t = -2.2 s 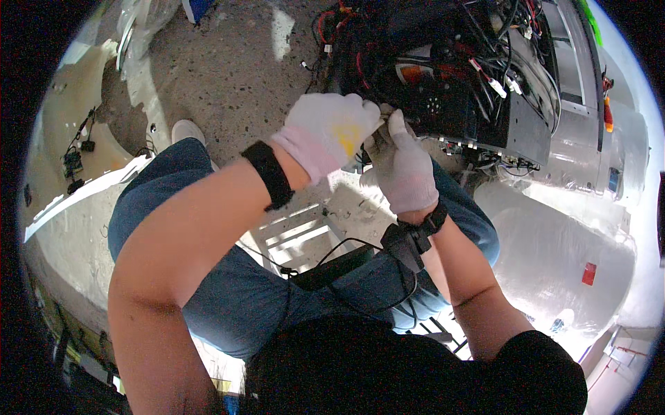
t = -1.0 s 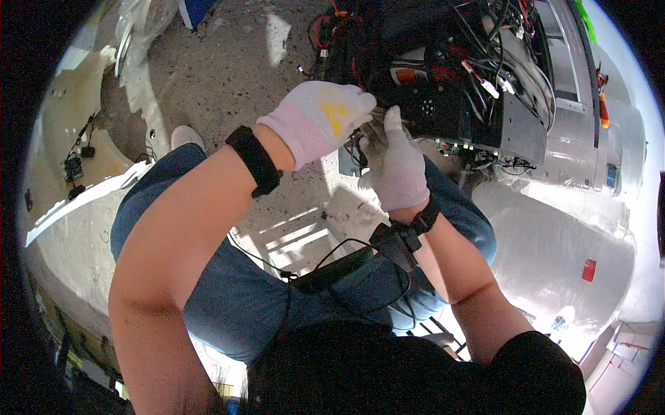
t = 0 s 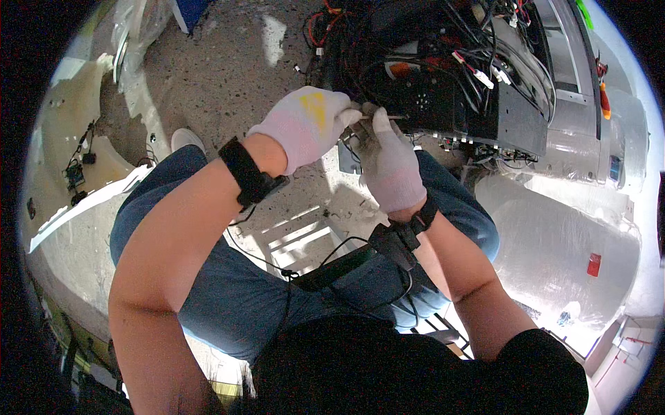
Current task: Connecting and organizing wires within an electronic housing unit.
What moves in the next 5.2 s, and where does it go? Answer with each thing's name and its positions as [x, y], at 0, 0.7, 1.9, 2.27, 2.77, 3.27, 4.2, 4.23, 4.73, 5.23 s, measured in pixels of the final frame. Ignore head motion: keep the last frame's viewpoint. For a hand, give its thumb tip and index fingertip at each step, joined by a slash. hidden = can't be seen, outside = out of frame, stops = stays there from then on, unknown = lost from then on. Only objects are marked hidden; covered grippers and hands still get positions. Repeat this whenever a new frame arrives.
thin metal hex key / screwdriver: [366, 117] [367, 113] [371, 93] [370, 91] [372, 81] [376, 80] [372, 83] [373, 83] [374, 79] [379, 79]
left hand: [354, 119]/[342, 111] [359, 114]/[341, 109] [365, 100]/[352, 94] [366, 96]/[354, 90] [366, 79]/[352, 81] [368, 83]/[355, 83] [362, 86]/[350, 80] [363, 86]/[351, 80] [347, 95]/[361, 67] [372, 87]/[353, 80]
right hand: [384, 110]/[363, 118] [377, 111]/[355, 119] [382, 101]/[360, 94] [385, 100]/[365, 96] [377, 88]/[358, 80] [359, 99]/[363, 80] [375, 97]/[367, 87] [369, 98]/[367, 85] [384, 89]/[369, 81] [374, 97]/[372, 85]

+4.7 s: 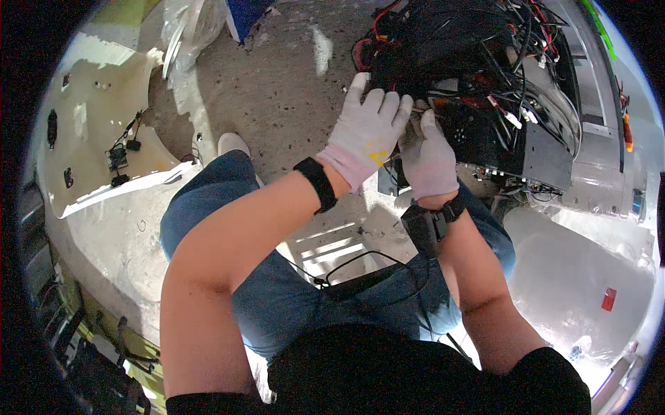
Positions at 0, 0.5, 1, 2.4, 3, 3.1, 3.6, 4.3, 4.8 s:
left hand: [393, 124]/[407, 99] [416, 118]/[399, 110] [420, 116]/[408, 113] [412, 125]/[400, 129] [410, 113]/[402, 106] [411, 112]/[402, 104] [416, 115]/[394, 119] [408, 117]/[405, 106] [412, 114]/[396, 113]
right hand: [426, 120]/[413, 111] [416, 126]/[415, 114] [409, 131]/[416, 114] [413, 129]/[415, 115] [433, 115]/[413, 111] [432, 113]/[412, 113] [428, 120]/[413, 113] [431, 115]/[416, 111] [413, 121]/[405, 117]

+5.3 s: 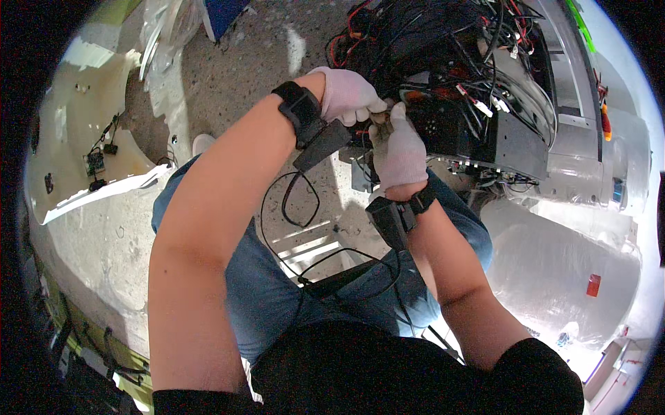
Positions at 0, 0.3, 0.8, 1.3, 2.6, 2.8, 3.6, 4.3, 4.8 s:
thin metal hex key / screwdriver: [389, 109] [391, 97] [384, 106] [386, 102] [385, 107] [386, 106] [397, 93] [385, 108] [377, 106]
left hand: [387, 107]/[371, 121] [383, 104]/[372, 99] [375, 110]/[369, 101] [385, 106]/[368, 103] [382, 109]/[368, 108] [386, 111]/[371, 110] [385, 105]/[383, 88] [382, 108]/[361, 124] [373, 111]/[367, 94]

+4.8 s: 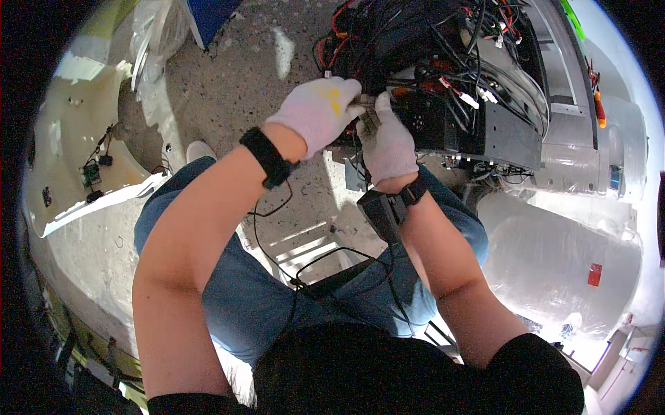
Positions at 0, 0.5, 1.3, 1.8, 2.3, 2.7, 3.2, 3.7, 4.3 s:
thin metal hex key / screwdriver: [364, 104] [369, 107] [375, 98] [372, 102] [370, 104] [365, 105] [367, 107] [371, 103] [378, 105]
left hand: [360, 109]/[352, 93] [360, 105]/[354, 101] [374, 100]/[353, 98] [369, 102]/[359, 87] [369, 101]/[350, 108] [360, 108]/[354, 91] [363, 106]/[352, 101] [365, 105]/[350, 98] [366, 104]/[356, 97]
right hand: [384, 98]/[367, 100] [381, 110]/[364, 110] [388, 100]/[367, 102] [379, 103]/[366, 100] [382, 104]/[369, 99] [385, 103]/[369, 100] [384, 105]/[368, 104] [380, 110]/[370, 101] [394, 112]/[379, 105]

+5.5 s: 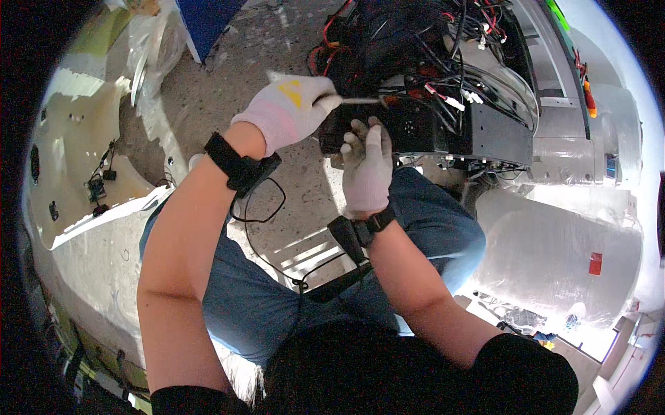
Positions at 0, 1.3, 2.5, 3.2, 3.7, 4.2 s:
thin metal hex key / screwdriver: [349, 101] [370, 110] [378, 112] stops
left hand: [334, 101]/[324, 95] [364, 115]/[360, 105] [366, 120]/[365, 109] [358, 116]/[362, 103] [362, 120]/[363, 106] [365, 117]/[363, 106]
right hand: [378, 128]/[369, 122] [394, 108]/[377, 103] [395, 109]/[378, 105] [395, 107]/[382, 103] [397, 108]/[380, 107] [389, 108]/[374, 115]

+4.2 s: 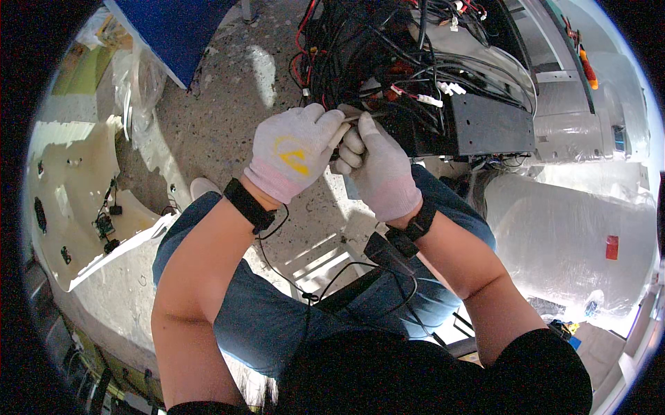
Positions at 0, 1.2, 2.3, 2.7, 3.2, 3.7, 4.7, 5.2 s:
thin metal hex key / screwdriver: [351, 119] [351, 111] [353, 106] [352, 112] [352, 117] [364, 110] [364, 115] [354, 102]
left hand: [339, 129]/[336, 118] [341, 112]/[330, 107] [350, 115]/[333, 111] [343, 121]/[336, 112] [349, 122]/[336, 119] [347, 119]/[348, 103] [355, 114]/[337, 112] [349, 111]/[339, 96]
right hand: [365, 115]/[349, 125] [365, 101]/[352, 121] [367, 103]/[363, 123] [366, 110]/[361, 128] [363, 110]/[361, 129] [349, 144]/[342, 161] [368, 152]/[363, 168] [364, 158]/[355, 169]

